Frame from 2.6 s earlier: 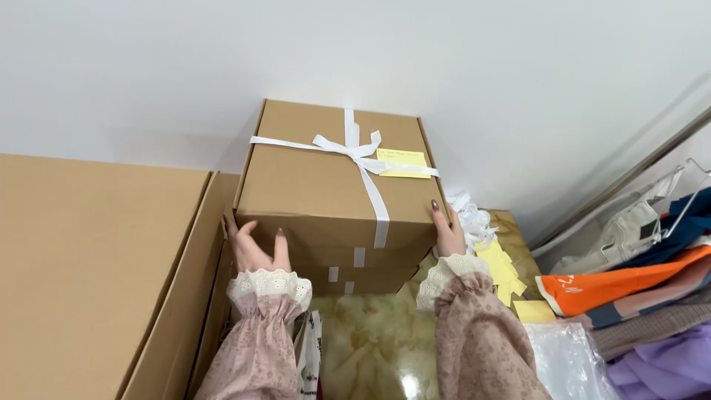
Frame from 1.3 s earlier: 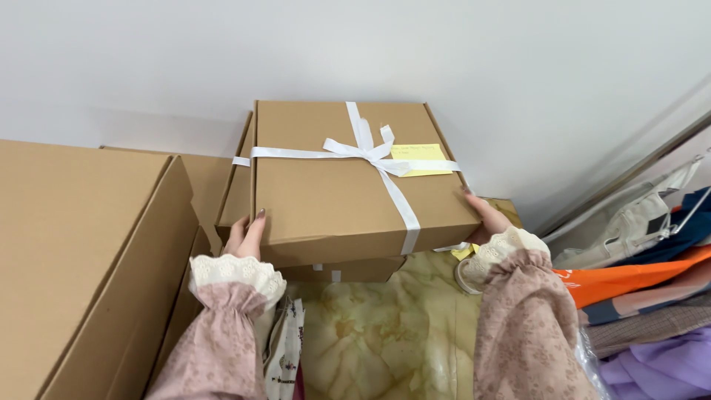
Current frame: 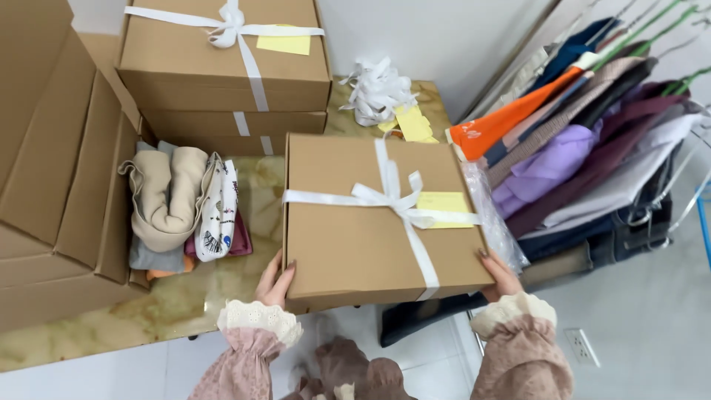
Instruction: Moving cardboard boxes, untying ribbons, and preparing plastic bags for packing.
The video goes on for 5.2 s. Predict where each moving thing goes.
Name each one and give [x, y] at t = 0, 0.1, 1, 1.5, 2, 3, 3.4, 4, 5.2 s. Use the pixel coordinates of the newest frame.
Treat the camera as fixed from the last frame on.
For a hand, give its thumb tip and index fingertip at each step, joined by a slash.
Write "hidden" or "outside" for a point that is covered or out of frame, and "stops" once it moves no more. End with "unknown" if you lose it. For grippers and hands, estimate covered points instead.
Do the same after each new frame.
brown cardboard box: [383, 218] [373, 238] [335, 214] [337, 221] stops
white satin ribbon: [398, 204] [388, 223] [356, 200] [356, 200] [356, 200] [356, 200] [356, 200] [356, 200] [357, 175]
yellow paper note: [443, 210] [430, 226] [393, 195] [392, 204] [391, 205] [402, 153] [415, 121] [410, 124] [410, 97]
left hand: [297, 264]/[284, 251] [285, 283]/[279, 270] [281, 236]/[264, 220] [348, 195]/[335, 174] [346, 201]/[332, 179] [347, 200]/[331, 179] [347, 206]/[332, 181] [350, 199]/[334, 172] [344, 204]/[322, 179]
right hand: [482, 256]/[482, 242] [467, 269]/[465, 257] [422, 197]/[425, 183] [405, 194]/[407, 188] [406, 194]/[407, 193] [426, 150]/[425, 137] [433, 125]/[436, 125] [419, 134]/[427, 132] [397, 97]/[403, 107]

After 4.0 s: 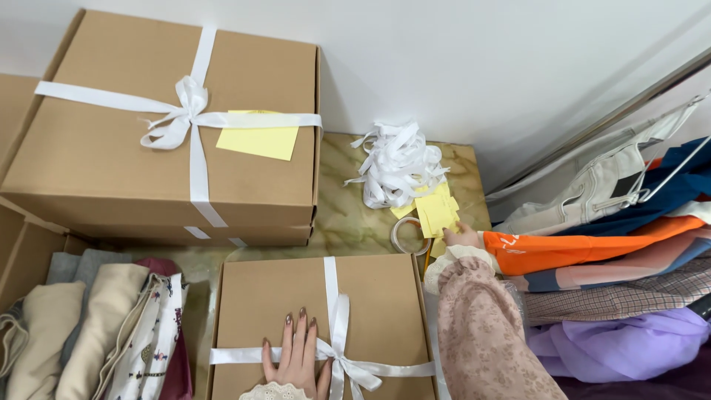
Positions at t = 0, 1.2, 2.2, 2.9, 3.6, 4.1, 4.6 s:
yellow paper note: [437, 214] [433, 240] stops
left hand: [330, 357]/[312, 321] [319, 371]/[291, 337] [319, 368]/[297, 337] [318, 370]/[300, 340] [315, 382]/[313, 354] [343, 361]/[341, 351] [340, 360]/[339, 358]
right hand: [446, 231]/[457, 224] [413, 241]/[419, 261] [353, 363]/[360, 366] [353, 334]/[355, 320] [425, 304]/[426, 299] [356, 361]/[352, 350] [358, 366]/[356, 359]

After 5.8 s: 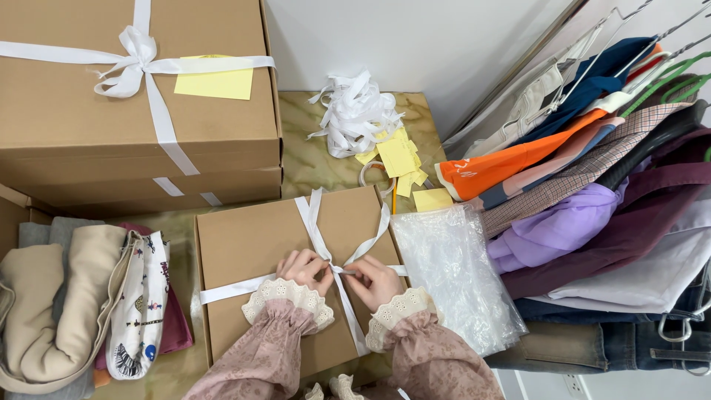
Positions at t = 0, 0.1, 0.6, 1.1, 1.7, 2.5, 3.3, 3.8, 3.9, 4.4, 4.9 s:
left hand: [326, 268]/[324, 272] [325, 268]/[325, 272] [324, 274]/[325, 271] [330, 281]/[329, 274] [323, 278]/[319, 280] [325, 279]/[321, 281] [320, 275]/[319, 277] [295, 275]/[292, 274] [296, 277]/[294, 273] [307, 274]/[307, 270] [302, 271]/[303, 273]
right hand: [346, 277]/[344, 269] [344, 276]/[343, 258] [343, 277]/[344, 274] [343, 284]/[343, 283] [341, 285]/[344, 285] [340, 283]/[341, 274] [347, 275]/[346, 274] [389, 263]/[388, 259] [385, 264]/[385, 258] [345, 267]/[345, 262] [372, 251]/[374, 253]

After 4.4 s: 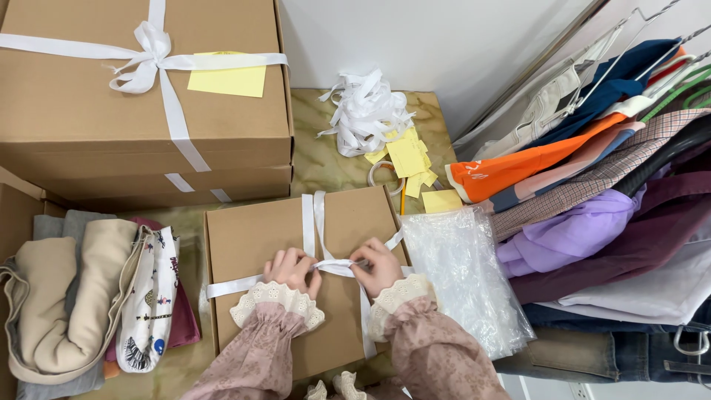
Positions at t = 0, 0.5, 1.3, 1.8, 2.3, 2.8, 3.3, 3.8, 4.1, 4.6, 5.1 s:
white satin ribbon: [337, 267] [348, 266] [322, 264] [297, 264] [300, 255] [288, 236] [297, 205] [322, 186] [276, 150] [322, 83] outside
left hand: [314, 272]/[314, 268] [310, 270]/[311, 271] [237, 278]/[242, 302] [266, 289]/[262, 306] [270, 270]/[266, 277] [255, 244]/[257, 282] [236, 234]/[240, 268] [255, 223]/[255, 253] [170, 157]/[181, 213] [191, 158]/[211, 201] [192, 99]/[203, 146]
right hand: [352, 266]/[352, 262] [380, 251]/[381, 253] [405, 206]/[432, 184] [323, 263]/[332, 260] [329, 253]/[335, 260] [337, 233]/[342, 249] [363, 186]/[369, 203] [383, 129]/[389, 151] [375, 127]/[381, 148] [430, 21]/[428, 56] outside

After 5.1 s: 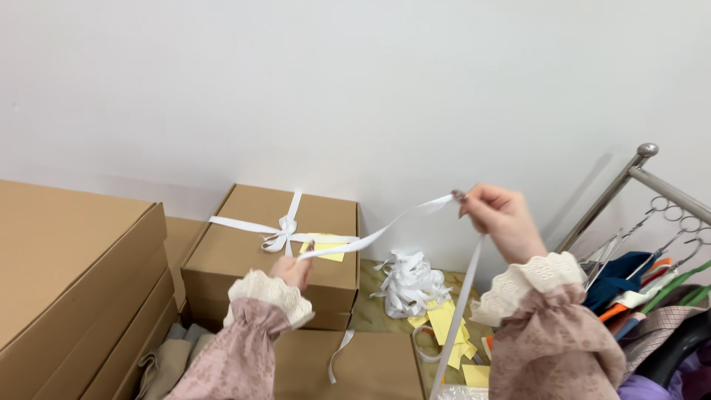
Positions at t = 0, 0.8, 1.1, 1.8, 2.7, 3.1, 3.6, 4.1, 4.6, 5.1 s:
white satin ribbon: [394, 222] [401, 192] [451, 142] [473, 185] [384, 296] [369, 312] [376, 298] [405, 286] [449, 250] [385, 314]
left hand: [314, 263]/[310, 290] [318, 218]/[318, 246] [354, 232]/[359, 251] [457, 294]/[429, 317] [352, 269]/[330, 296] [359, 300]/[342, 309] [360, 314]/[346, 329] [357, 323]/[340, 339] [376, 251]/[348, 275] [386, 240]/[381, 257]
right hand: [462, 198]/[460, 213] [483, 157]/[479, 174] [536, 76]/[527, 101] [535, 57]/[540, 71] [451, 273]/[450, 219] [367, 310]/[360, 308] [393, 299]/[390, 300] [446, 262]/[457, 281] [541, 246]/[545, 269] [439, 313]/[446, 275]

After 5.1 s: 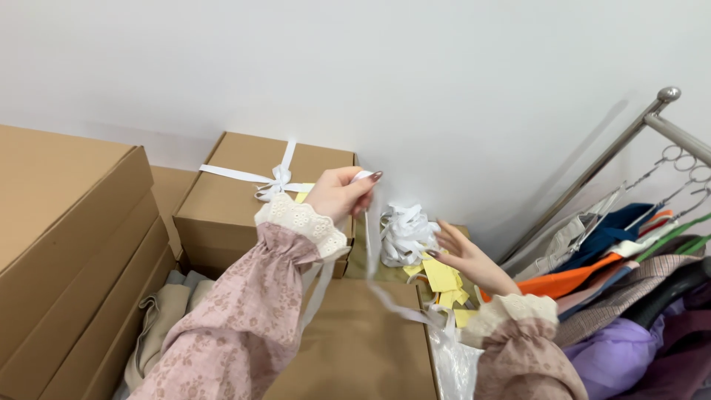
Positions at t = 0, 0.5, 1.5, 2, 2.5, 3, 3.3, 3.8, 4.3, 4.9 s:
white satin ribbon: [374, 256] [382, 238] [398, 285] [406, 284] [381, 299] [365, 313] [373, 314] [388, 313] [430, 251] [404, 219]
left hand: [377, 180]/[371, 198] [390, 176]/[397, 178] [418, 335]/[413, 309] [380, 298]/[374, 300] [377, 269]/[375, 274] [350, 273]/[355, 275] [365, 274]/[368, 282] [372, 289]/[371, 291] [344, 326]/[338, 310] [332, 332]/[321, 302]
right hand: [431, 256]/[440, 220] [361, 272]/[362, 283] [387, 270]/[394, 280] [454, 270]/[449, 274] [400, 311]/[395, 314] [384, 337]/[374, 318] [385, 334]/[379, 284] [388, 331]/[389, 340] [427, 246]/[424, 250] [412, 202]/[420, 210]

